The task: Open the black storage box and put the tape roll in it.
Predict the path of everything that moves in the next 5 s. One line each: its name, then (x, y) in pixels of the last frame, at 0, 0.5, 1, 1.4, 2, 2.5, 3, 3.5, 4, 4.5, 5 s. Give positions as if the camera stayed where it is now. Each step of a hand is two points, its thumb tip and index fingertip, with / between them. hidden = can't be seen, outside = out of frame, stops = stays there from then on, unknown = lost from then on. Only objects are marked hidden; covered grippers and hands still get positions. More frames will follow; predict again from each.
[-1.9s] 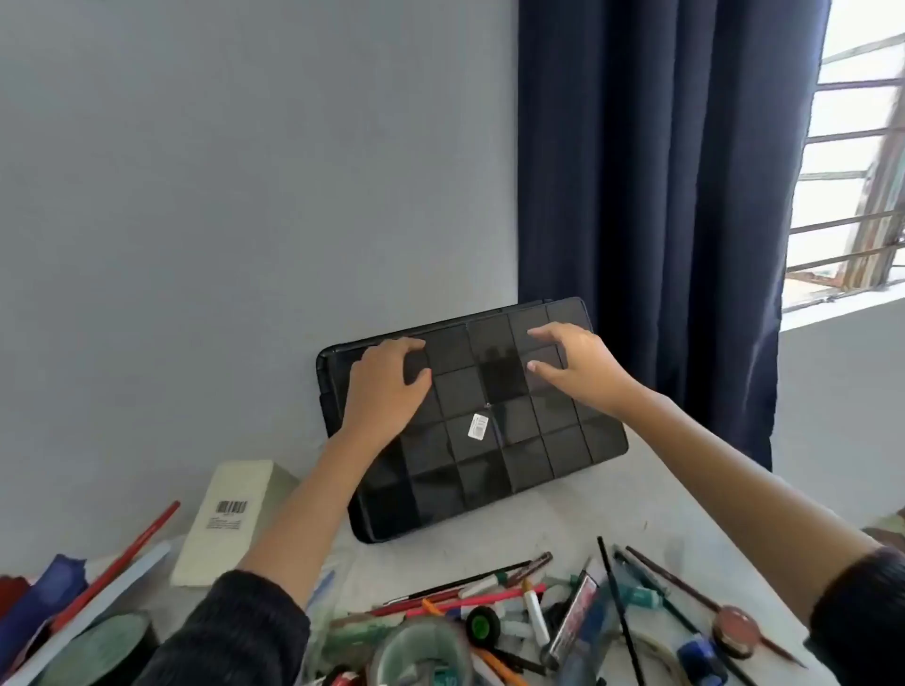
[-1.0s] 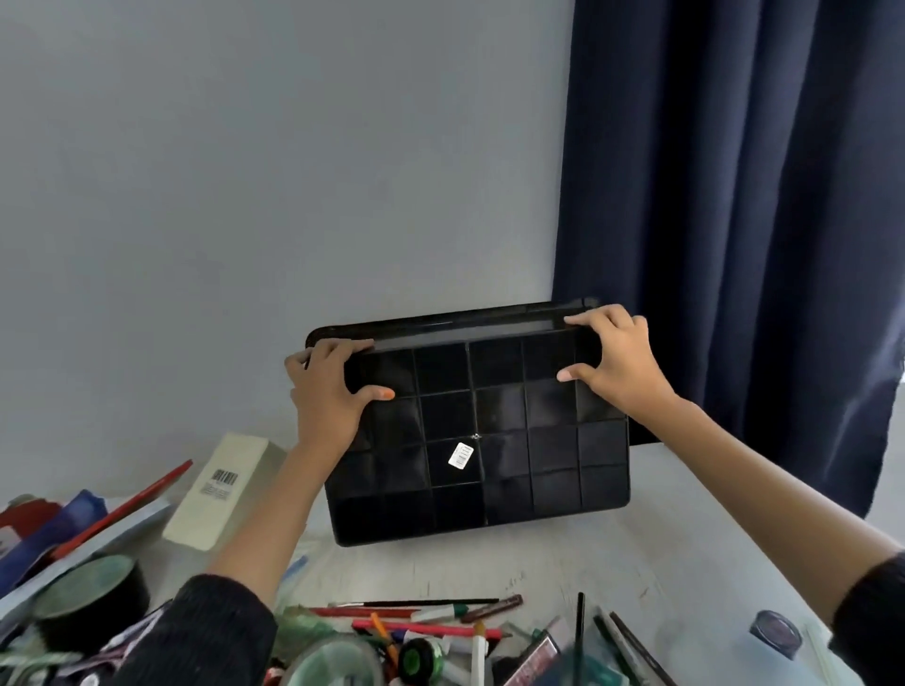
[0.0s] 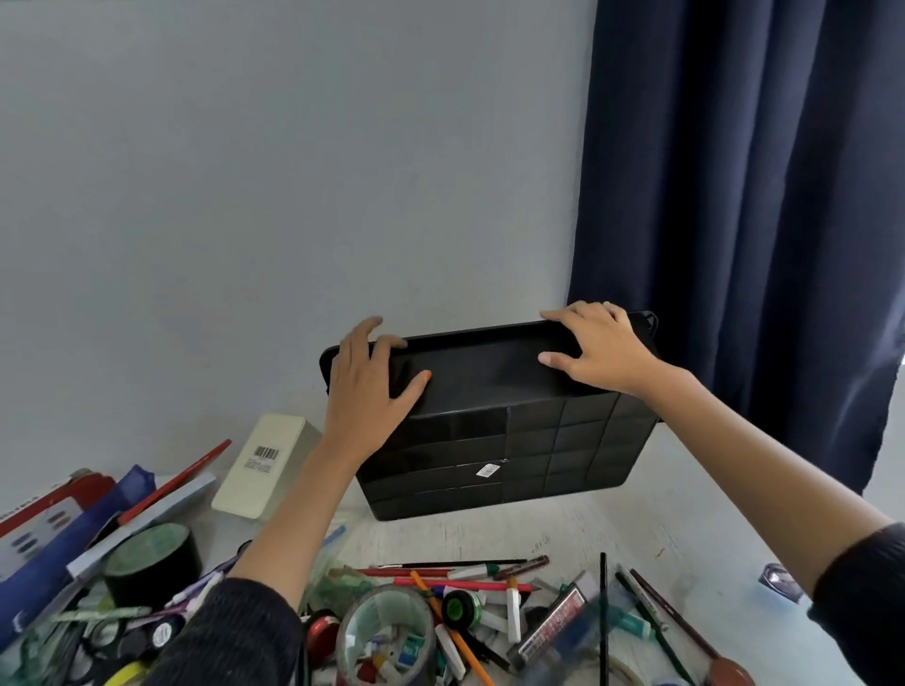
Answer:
black storage box: (495, 417) (504, 437) (498, 445) (497, 458) (494, 466) (498, 465) (503, 468) (510, 470) stops
wide black tape roll: (386, 638) (386, 638) (386, 638) (386, 638) (386, 638) (386, 638) (386, 638) (386, 638) (342, 652) outside (266, 572)
wide black tape roll: hidden hidden outside outside outside outside outside outside outside outside (183, 578)
left hand: (424, 371)/(404, 345) (439, 422)/(417, 399) (450, 544)/(419, 519) (445, 564)/(415, 533) (448, 528)/(430, 521) (449, 529)/(431, 529) (449, 528)/(437, 511) (328, 563)/(342, 544) (247, 683)/(259, 655) outside (140, 621)/(134, 606)
right hand: (539, 352)/(543, 308) (550, 431)/(562, 389) (556, 533)/(577, 511) (553, 550)/(565, 521) (551, 530)/(545, 521) (475, 486)/(496, 430) (482, 488)/(499, 430) (381, 577)/(387, 537) outside/(352, 570) outside (241, 593)/(254, 563)

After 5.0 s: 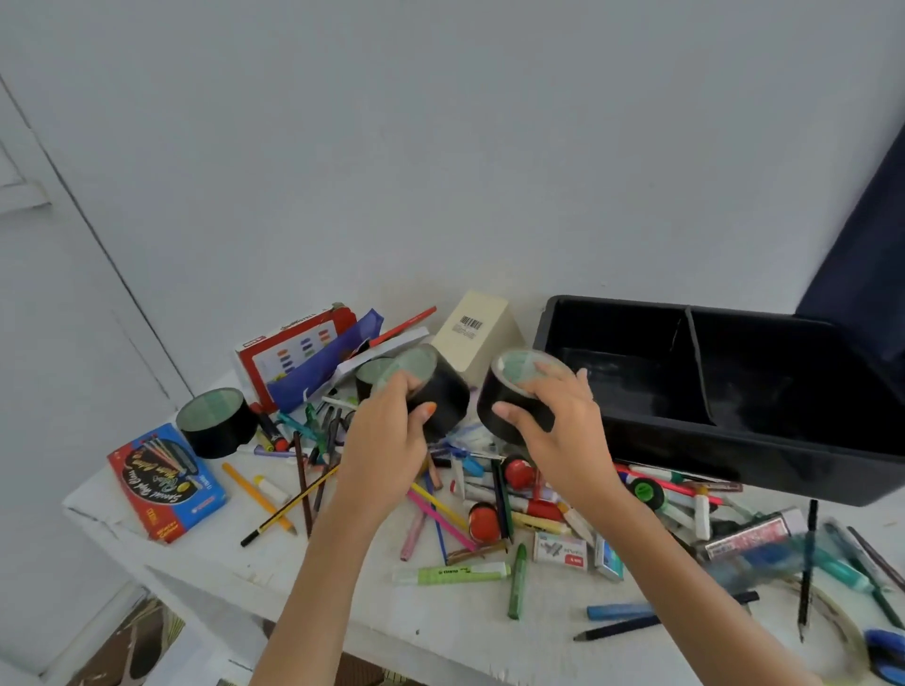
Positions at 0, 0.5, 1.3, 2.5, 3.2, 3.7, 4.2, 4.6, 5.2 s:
wide black tape roll: (520, 395) (647, 346) (645, 350) (650, 344) stops
wide black tape roll: (427, 390) (569, 324) (588, 344) stops
wide black tape roll: (372, 378) (372, 378) (372, 378) (372, 378) (383, 387) (300, 388) (276, 380) (291, 359) (464, 310)
wide black tape roll: (216, 421) (216, 421) (216, 421) (216, 421) (216, 421) (216, 421) (224, 415) (209, 366) (394, 289)
left hand: (430, 399)/(426, 388) (572, 334)/(583, 322) (582, 351)/(595, 341) (523, 313)/(527, 306) (306, 386)/(315, 375) (256, 403)/(266, 391) (228, 427)/(232, 417) (212, 361)/(208, 353) (397, 296)/(403, 283)
right hand: (500, 404)/(505, 387) (618, 359)/(629, 349) (644, 370)/(647, 365) (559, 319)/(542, 325) (392, 383)/(376, 370) (297, 362)/(289, 359) (276, 383)/(259, 367) (294, 360)/(280, 344) (467, 327)/(452, 308)

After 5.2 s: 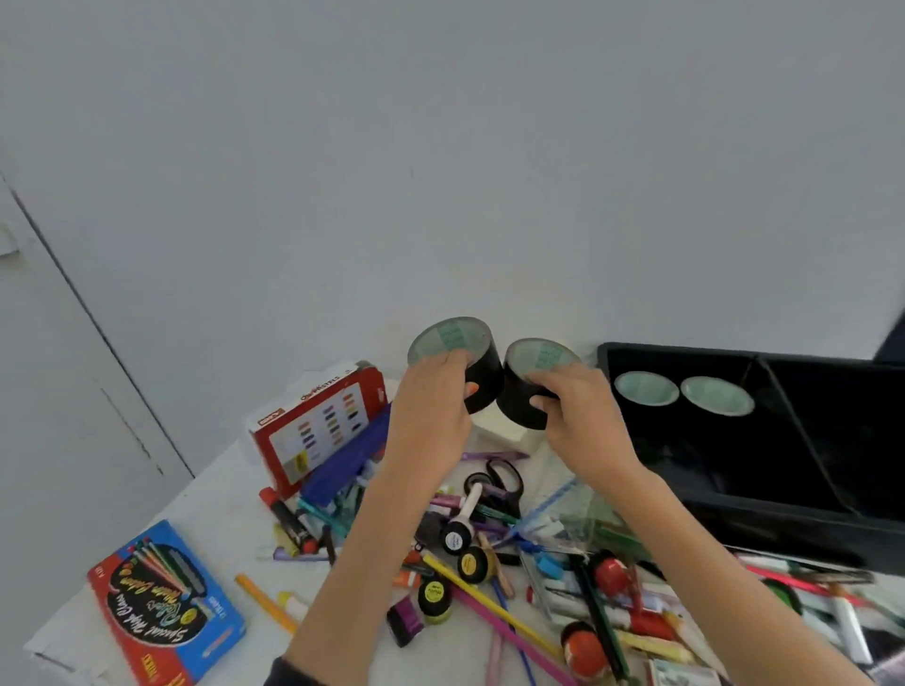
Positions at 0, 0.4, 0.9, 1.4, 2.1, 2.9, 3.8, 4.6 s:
wide black tape roll: (537, 380) (740, 397) (750, 449) stops
wide black tape roll: (455, 361) (648, 372) (670, 436) stops
thin yellowish tape roll: hidden hidden hidden hidden outside outside outside (718, 486)
left hand: (465, 372)/(469, 354) (654, 393)/(661, 388) (674, 458)/(674, 447) (663, 460)/(670, 448) (753, 439)/(762, 431) outside (776, 536)/(822, 545) (668, 439)/(660, 408)
right hand: (543, 401)/(523, 379) (745, 422)/(720, 404) (775, 476)/(753, 471) (766, 477)/(742, 466) (773, 449)/(748, 431) outside outside (729, 466)/(719, 458)

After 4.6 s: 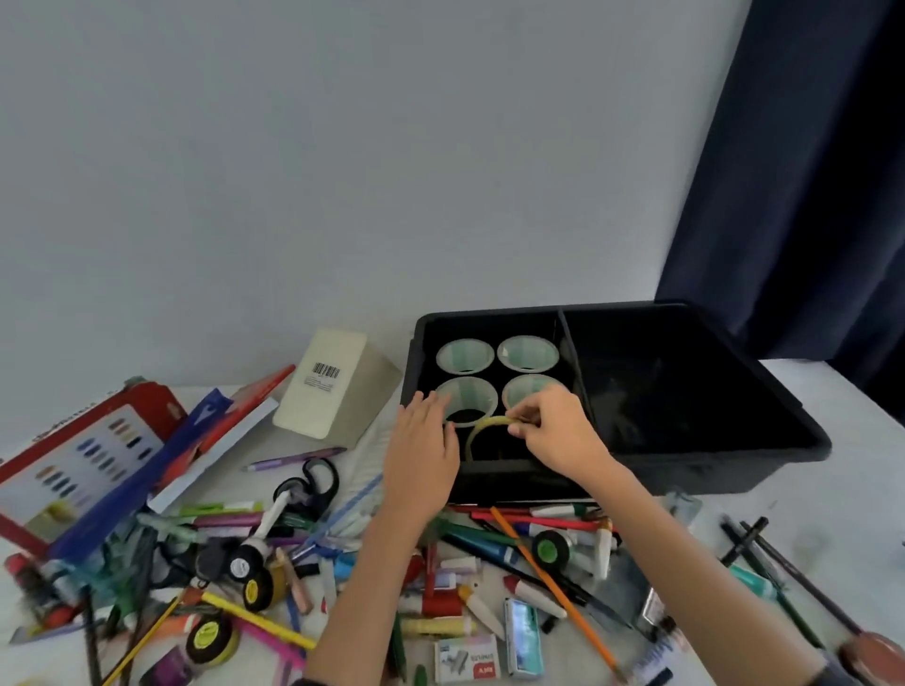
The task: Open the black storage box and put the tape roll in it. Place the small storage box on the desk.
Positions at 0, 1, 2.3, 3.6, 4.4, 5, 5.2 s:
cream desk organizer: (337, 386) (337, 386) (314, 350) (371, 370) (373, 361) (354, 356) (354, 356)
oil pastels box: (85, 460) (85, 460) (85, 460) (85, 460) (85, 460) (85, 460) outside
left hand: (447, 412)/(445, 380) (313, 401)/(325, 373) (267, 362)/(270, 353) (346, 391)/(358, 391) (354, 366)/(361, 376) (179, 384)/(191, 365) (73, 406)/(89, 385)
right hand: (512, 423)/(507, 417) (352, 395)/(341, 385) (340, 378)/(329, 375) (406, 371)/(418, 336) (405, 351)/(418, 361) (240, 379)/(236, 367) (157, 393)/(145, 383)

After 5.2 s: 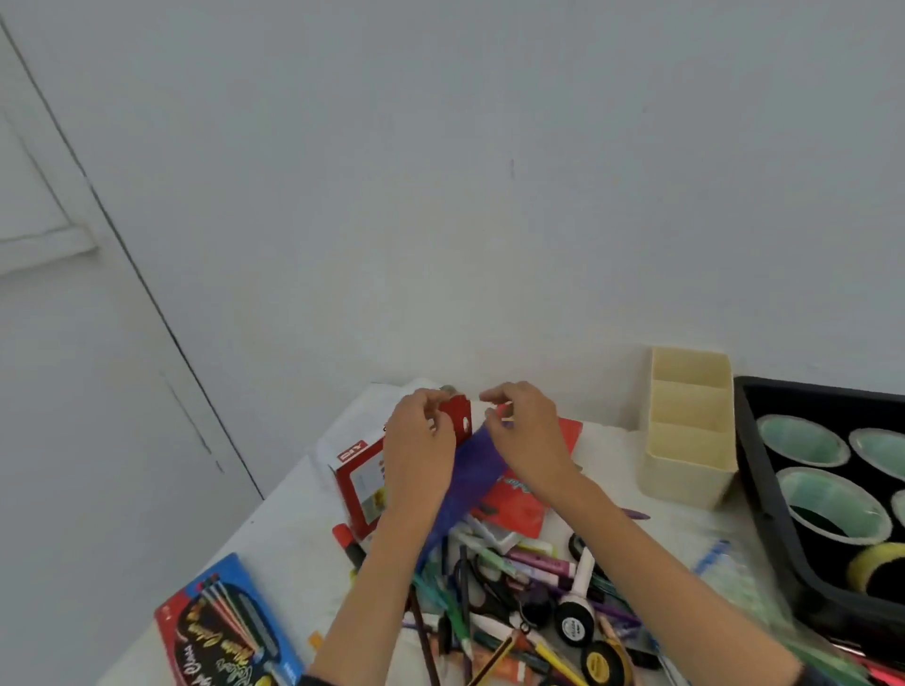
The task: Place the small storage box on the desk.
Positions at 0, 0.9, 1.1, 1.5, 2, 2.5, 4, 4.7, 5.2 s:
translucent white desk organizer: (365, 420) (401, 426) (399, 423) (395, 369) (519, 348) (599, 352) (612, 384) (611, 372) (611, 362)
oil pastels box: (371, 474) (410, 496) (420, 467) stops
left hand: (434, 409)/(445, 392) (399, 453)/(364, 405) (394, 439)/(359, 397) (389, 371)/(343, 338) (497, 352)/(486, 339) (571, 347)/(580, 338) (561, 455)/(565, 410) (573, 411)/(586, 424) (598, 415)/(595, 397)
right hand: (490, 410)/(478, 397) (462, 428)/(453, 427) (470, 423)/(458, 422) (448, 388)/(468, 362) (528, 341)/(565, 317) (639, 365)/(646, 338) (646, 393)/(651, 384) (643, 401)/(641, 410) (637, 409)/(667, 392)

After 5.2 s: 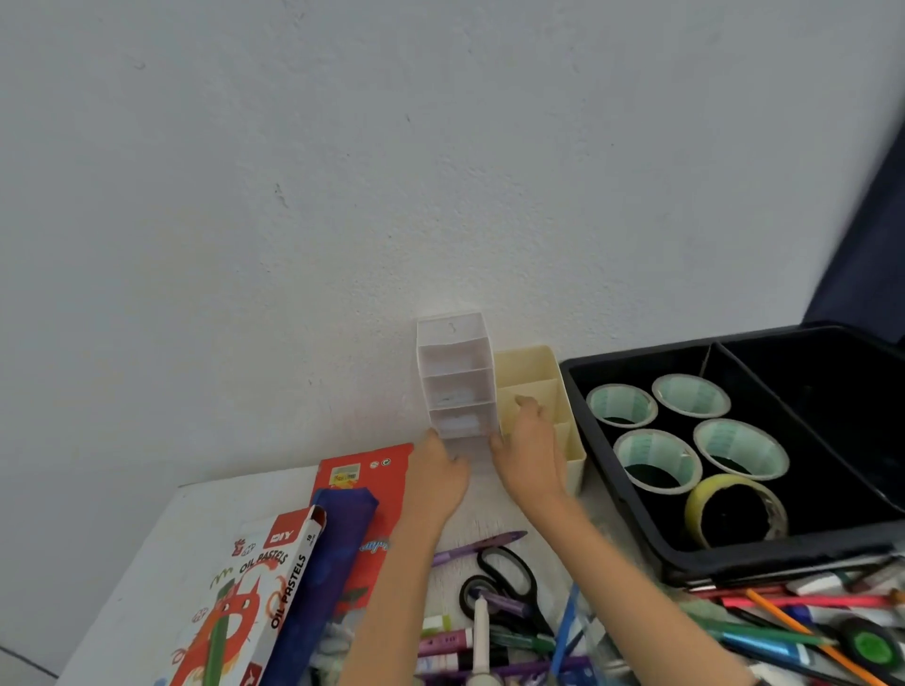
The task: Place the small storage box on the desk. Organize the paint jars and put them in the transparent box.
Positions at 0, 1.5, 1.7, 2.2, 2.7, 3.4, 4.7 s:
left hand: (459, 446)/(451, 425) outside outside outside outside outside outside
right hand: (493, 426)/(515, 398) outside outside outside outside outside outside

